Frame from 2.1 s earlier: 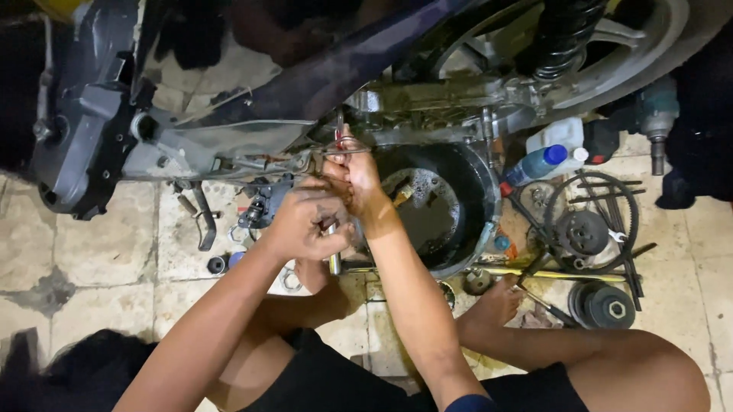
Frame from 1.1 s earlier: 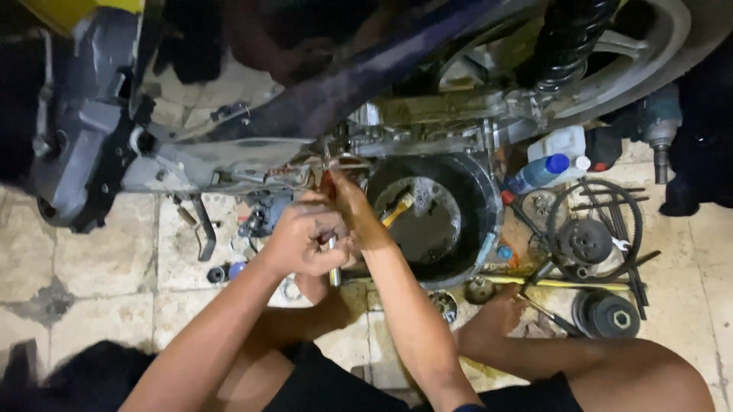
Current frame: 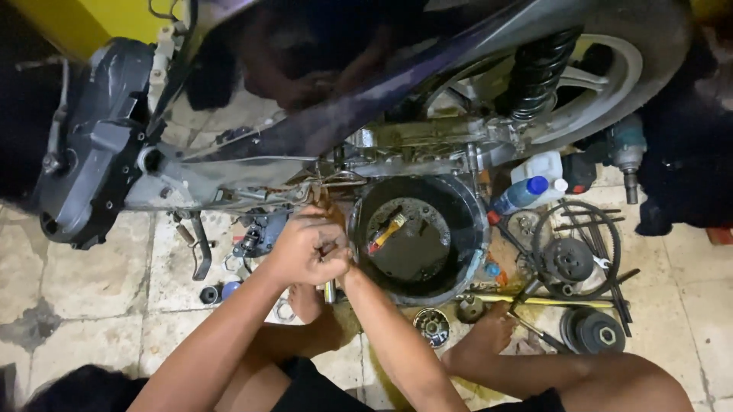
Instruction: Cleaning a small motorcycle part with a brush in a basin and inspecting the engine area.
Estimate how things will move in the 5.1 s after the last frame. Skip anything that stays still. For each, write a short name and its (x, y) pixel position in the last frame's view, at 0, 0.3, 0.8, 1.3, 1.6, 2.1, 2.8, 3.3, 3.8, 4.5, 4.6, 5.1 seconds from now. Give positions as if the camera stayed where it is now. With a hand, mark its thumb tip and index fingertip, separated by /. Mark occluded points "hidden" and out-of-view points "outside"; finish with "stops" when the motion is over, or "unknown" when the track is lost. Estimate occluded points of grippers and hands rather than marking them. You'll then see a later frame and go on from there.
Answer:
red-handled wire brush: (317, 183) (320, 189) (381, 229) (403, 242) (403, 239) (334, 187) (325, 193) (329, 186) (336, 189) (346, 167) (350, 170) (349, 183)
right hand: (340, 161)/(319, 164) (318, 183)/(305, 200) (389, 218)/(391, 262) (406, 254)/(417, 256) (406, 252)/(410, 253) (335, 202)/(328, 190) (329, 192)/(322, 202) (322, 185)/(319, 185) (332, 184)/(324, 202) (350, 165)/(357, 192) (359, 168)/(363, 186) (357, 172)/(367, 203)

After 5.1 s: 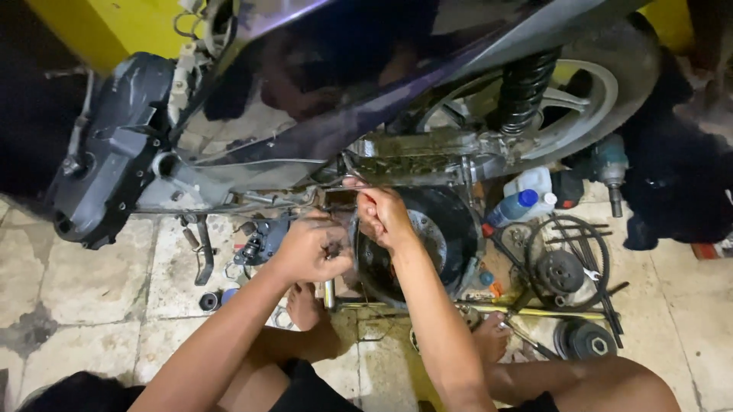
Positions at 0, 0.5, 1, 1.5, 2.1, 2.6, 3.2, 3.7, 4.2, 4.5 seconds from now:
red-handled wire brush: (350, 180) (358, 174) (347, 174) (408, 171) (394, 158) (401, 150) (389, 163) (404, 157) (410, 172) (423, 168)
right hand: (358, 170)/(366, 199) (364, 177)/(366, 200) (352, 180)/(345, 190) (413, 193)/(409, 182) (403, 174)/(394, 167) (419, 162)/(411, 160) (402, 176)/(394, 172) (410, 180)/(405, 176) (416, 185)/(414, 188) (430, 173)/(426, 175)

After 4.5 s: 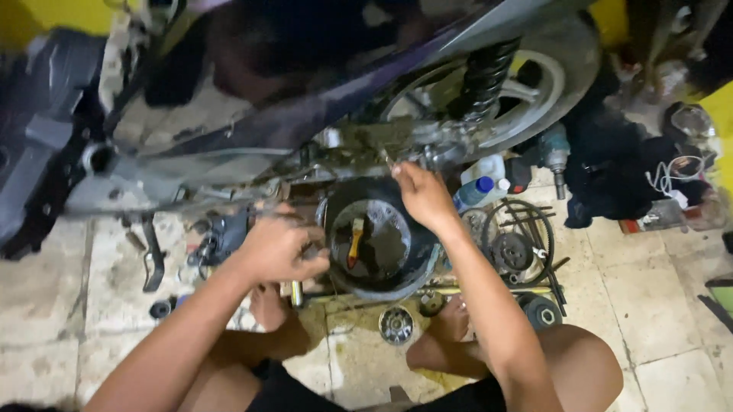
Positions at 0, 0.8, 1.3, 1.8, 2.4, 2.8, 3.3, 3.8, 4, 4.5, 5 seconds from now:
red-handled wire brush: (389, 162) (415, 163) (403, 152) (415, 157) (421, 157) (418, 160) (454, 155) (450, 137) (445, 139) (443, 144) (467, 142)
left hand: (325, 253)/(303, 254) (327, 255)/(301, 261) (328, 252)/(304, 260) (344, 256)/(330, 246) (355, 218)/(355, 167) (354, 215)/(351, 169) (354, 216)/(349, 177) (355, 216)/(347, 179) (356, 218)/(351, 177) (359, 223)/(350, 178) (359, 225)/(349, 179)
right hand: (397, 167)/(392, 169) (419, 173)/(408, 178) (413, 179)/(404, 179) (426, 175)/(417, 174) (434, 166)/(424, 180) (428, 167)/(422, 176) (461, 169)/(461, 175) (451, 145)/(461, 156) (455, 147)/(457, 156) (446, 146)/(447, 156) (468, 144)/(479, 164)

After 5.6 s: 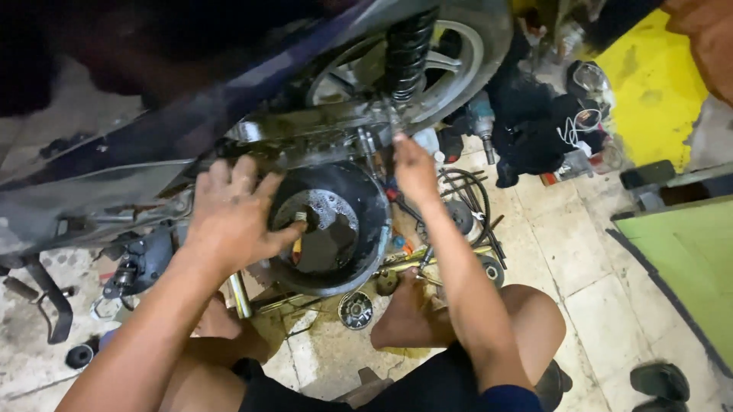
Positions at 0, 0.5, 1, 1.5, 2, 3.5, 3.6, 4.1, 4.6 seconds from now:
red-handled wire brush: (396, 128) (413, 119) (378, 134) (429, 111) (412, 100) (441, 106) (439, 111) (422, 104) (410, 108)
right hand: (405, 144)/(398, 146) (419, 131)/(397, 152) (382, 152)/(364, 171) (442, 115)/(469, 127) (427, 109)/(451, 123) (452, 114)/(465, 130) (449, 127)/(450, 144) (419, 123)/(397, 145) (411, 126)/(387, 148)

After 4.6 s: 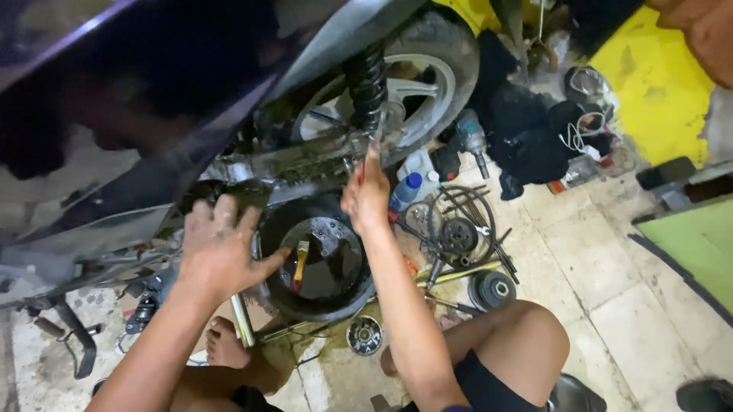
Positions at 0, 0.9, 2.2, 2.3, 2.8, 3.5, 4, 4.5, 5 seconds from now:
red-handled wire brush: (377, 137) (356, 142) (380, 118) (390, 124) (403, 93) (426, 111) (375, 88) (378, 91) (405, 96)
right hand: (380, 154)/(359, 176) (354, 151)/(329, 168) (393, 123)/(421, 129) (406, 131)/(437, 140) (402, 98)/(434, 119) (430, 123)/(429, 145) (392, 89)/(422, 113) (392, 101)/(427, 104) (421, 99)/(451, 108)

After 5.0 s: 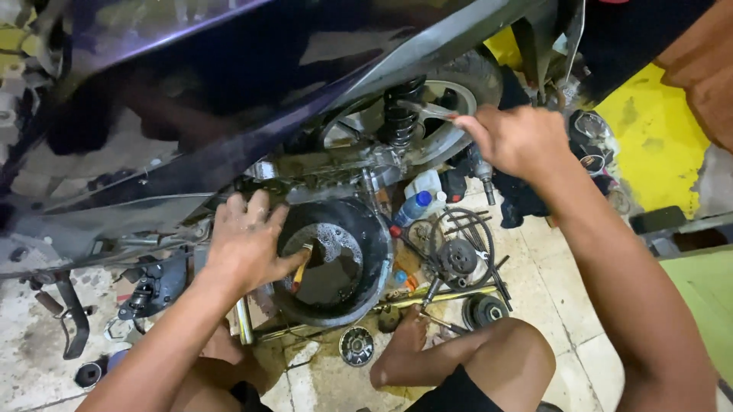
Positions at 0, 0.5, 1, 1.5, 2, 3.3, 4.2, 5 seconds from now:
red-handled wire brush: (442, 114) (451, 109) (415, 117) (438, 178) (410, 173) (375, 167) (367, 174) (373, 176)
left hand: (301, 257)/(279, 210) (302, 257)/(280, 212) (302, 257)/(281, 212) (299, 256)/(276, 213) (293, 257)/(267, 211) (290, 255)/(267, 207) (291, 255)/(258, 210) (295, 246)/(252, 206)
right hand: (459, 119)/(484, 132) (469, 117)/(487, 144) (431, 125)/(459, 140) (445, 195)/(431, 200) (408, 187)/(412, 172) (370, 174)/(355, 173) (361, 183)/(347, 185) (372, 190)/(351, 194)

